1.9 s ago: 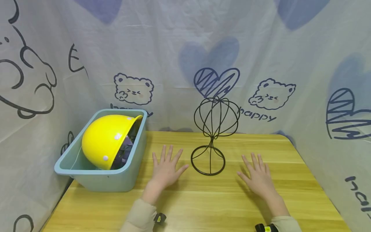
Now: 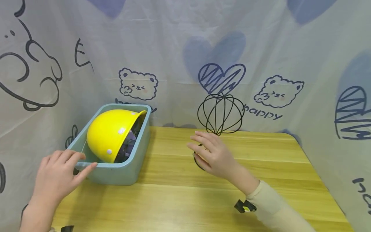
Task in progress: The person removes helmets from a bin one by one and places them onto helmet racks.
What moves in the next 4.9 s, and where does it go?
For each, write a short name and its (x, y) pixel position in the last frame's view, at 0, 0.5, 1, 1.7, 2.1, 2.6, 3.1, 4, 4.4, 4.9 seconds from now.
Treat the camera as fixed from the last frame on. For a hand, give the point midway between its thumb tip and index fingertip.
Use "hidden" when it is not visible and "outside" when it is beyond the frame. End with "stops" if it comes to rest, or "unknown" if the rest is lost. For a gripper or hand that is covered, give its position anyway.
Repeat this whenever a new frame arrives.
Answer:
yellow hard hat: (113, 135) (113, 135) (113, 135) (113, 135) (113, 135) (112, 135) (112, 136) (109, 137) (108, 134) (105, 126)
right hand: (189, 147) (170, 145) (165, 144) (152, 133) (140, 125) (129, 126) (130, 127) (126, 123) (125, 116) (124, 104)

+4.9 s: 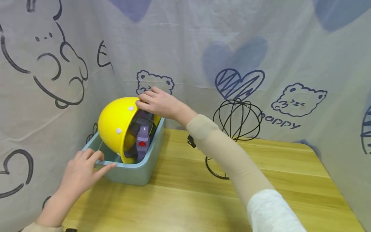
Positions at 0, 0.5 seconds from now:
yellow hard hat: (124, 126) (130, 111)
right hand: (142, 105) (148, 94)

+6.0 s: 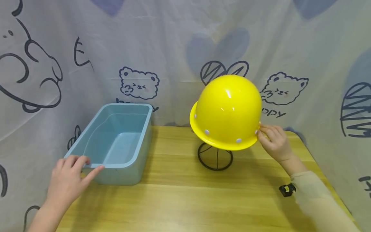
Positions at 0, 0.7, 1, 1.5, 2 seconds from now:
left hand: (100, 165) (99, 164) (99, 165) (99, 164) (108, 155)
right hand: (253, 131) (253, 136) (257, 139) (267, 143) (278, 151)

